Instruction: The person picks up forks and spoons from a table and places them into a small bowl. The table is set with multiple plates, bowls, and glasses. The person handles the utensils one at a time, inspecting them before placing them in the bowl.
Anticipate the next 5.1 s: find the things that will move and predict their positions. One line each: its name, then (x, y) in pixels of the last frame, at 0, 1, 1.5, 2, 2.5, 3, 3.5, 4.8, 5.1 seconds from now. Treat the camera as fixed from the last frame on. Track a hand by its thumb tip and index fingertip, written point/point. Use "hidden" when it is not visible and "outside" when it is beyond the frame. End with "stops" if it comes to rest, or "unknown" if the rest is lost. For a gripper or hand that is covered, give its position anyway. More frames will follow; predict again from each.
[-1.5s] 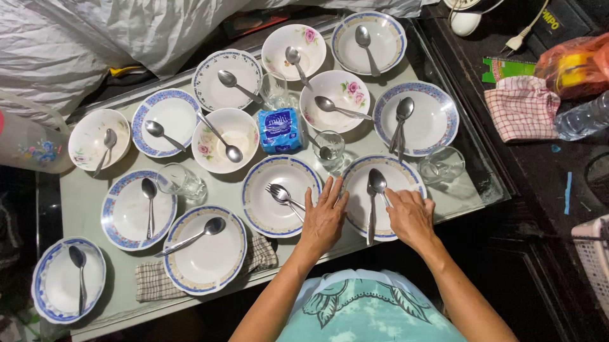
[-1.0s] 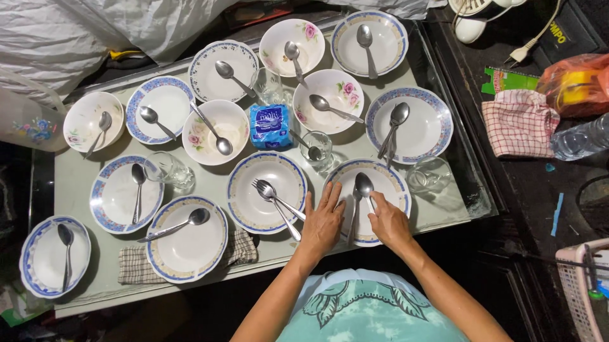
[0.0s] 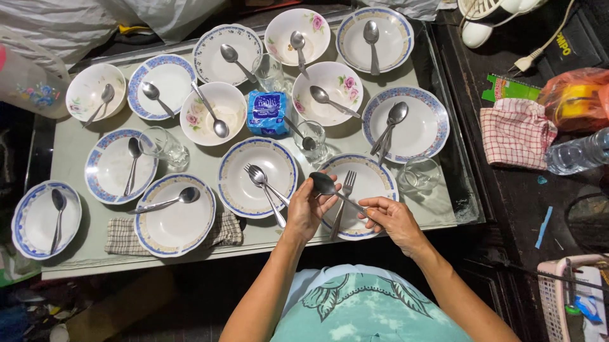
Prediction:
metal spoon: (343, 197) (340, 199) (332, 197) (321, 184) (310, 179) (303, 182) (291, 186) (285, 197) (282, 194)
left hand: (307, 179)/(321, 170) (301, 177)/(315, 173) (305, 176)/(311, 171) (286, 164)/(298, 151) (268, 160)/(281, 147) (252, 164)/(277, 160) (260, 176)/(259, 167) (260, 175)/(266, 170) (262, 188)/(261, 164)
right hand: (368, 212)/(361, 202) (360, 211)/(355, 203) (358, 205)/(349, 200) (357, 199)/(352, 189) (355, 193)/(351, 179) (345, 192)/(344, 179) (335, 194)/(332, 187) (321, 207)/(323, 194) (318, 207)/(320, 191)

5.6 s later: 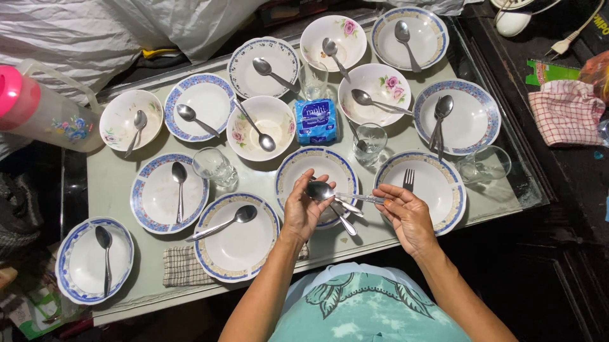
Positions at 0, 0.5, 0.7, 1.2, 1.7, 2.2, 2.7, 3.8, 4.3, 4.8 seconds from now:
metal spoon: (344, 195) (338, 195) (336, 198) (334, 204) (338, 205) (330, 203) (317, 194) (244, 207) (176, 171) (156, 135)
left hand: (303, 178)/(310, 169) (294, 179)/(309, 175) (292, 180)/(307, 179) (305, 195)/(300, 179) (309, 194)/(309, 183) (309, 212)/(297, 181) (283, 190)/(281, 180) (204, 207)/(213, 198) (163, 165)/(174, 156) (160, 135)/(182, 133)
right hand: (385, 203)/(383, 185) (382, 198)/(373, 191) (378, 199)/(368, 197) (365, 212)/(364, 203) (368, 205)/(366, 199) (368, 206)/(361, 195) (357, 186)/(347, 177) (292, 210)/(282, 198) (222, 197)/(215, 177) (191, 159)/(192, 144)

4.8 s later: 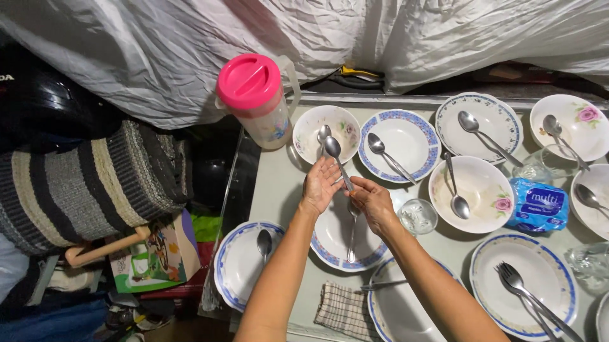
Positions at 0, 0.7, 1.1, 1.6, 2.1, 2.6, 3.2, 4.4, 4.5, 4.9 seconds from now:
metal fork: (535, 302) (535, 302) (535, 302) (535, 302) (498, 287) (511, 299) (524, 315) (533, 313) stops
left hand: (321, 157)/(332, 158) (326, 164)/(340, 163) (330, 201)/(348, 195) (411, 261)/(423, 250) (452, 271)/(450, 258) (458, 265)/(460, 252) (448, 266)/(463, 255) (442, 269)/(457, 254) stops
right hand: (353, 195)/(353, 178) (353, 191)/(351, 176) (375, 233)/(372, 214) (492, 291)/(487, 276) (499, 298)/(499, 294) (507, 310)/(493, 297) (544, 315)/(521, 300) (564, 320)/(549, 297) stops

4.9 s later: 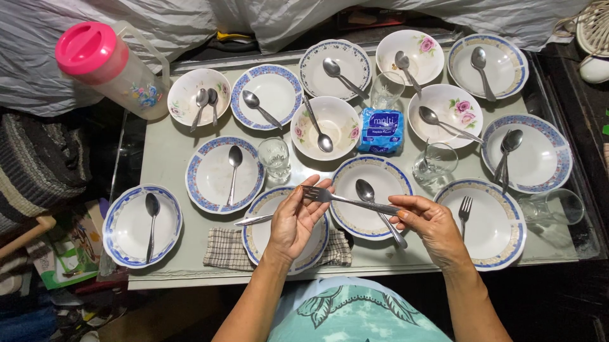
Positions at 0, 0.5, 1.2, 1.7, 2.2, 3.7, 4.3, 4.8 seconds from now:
left hand: (297, 188)/(315, 176) (302, 188)/(315, 178) (296, 187)/(308, 173) (306, 195)/(306, 169) stops
right hand: (400, 211)/(394, 197) (399, 213)/(393, 198) (389, 217)/(384, 209) (394, 214)/(387, 202) (397, 213)/(390, 201) (395, 220)/(393, 208) (396, 216)/(396, 199) (400, 213)/(398, 199)

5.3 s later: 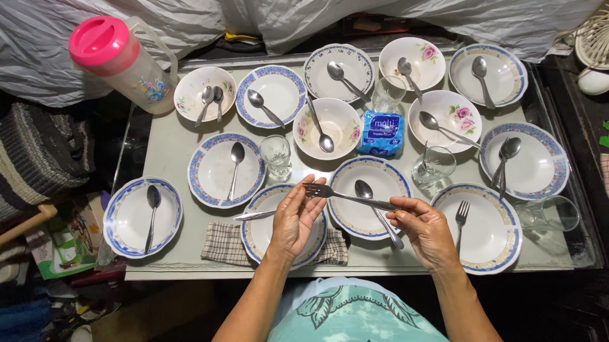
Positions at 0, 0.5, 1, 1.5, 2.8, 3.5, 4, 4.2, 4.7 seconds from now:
left hand: (301, 188)/(311, 176) (299, 187)/(310, 175) (298, 186)/(310, 176) (298, 185)/(309, 173) (314, 203)/(311, 175) (313, 203)/(310, 170) (295, 185)/(311, 173) stops

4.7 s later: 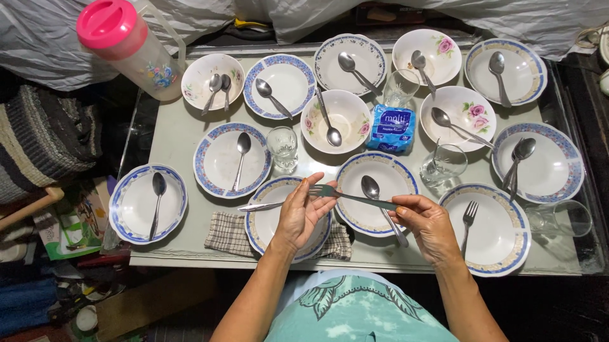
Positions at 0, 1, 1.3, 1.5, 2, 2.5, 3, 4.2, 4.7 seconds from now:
metal fork: (352, 198) (347, 194) (348, 201) (348, 201) (341, 200) (327, 191) (287, 186) (240, 125) (231, 106)
left hand: (304, 180)/(320, 173) (313, 189)/(309, 166) (307, 183)/(311, 170) (314, 190)/(312, 172) (314, 193)/(309, 164) (290, 178)/(295, 167) (255, 166)/(261, 156) (242, 120)/(237, 111) (240, 115)/(244, 111)
right hand: (398, 209)/(396, 198) (395, 206)/(392, 194) (393, 208)/(390, 197) (391, 211)/(389, 202) (388, 213)/(384, 202) (369, 205)/(366, 195) (328, 200)/(325, 193) (253, 153)/(257, 142) (247, 133)/(250, 125)

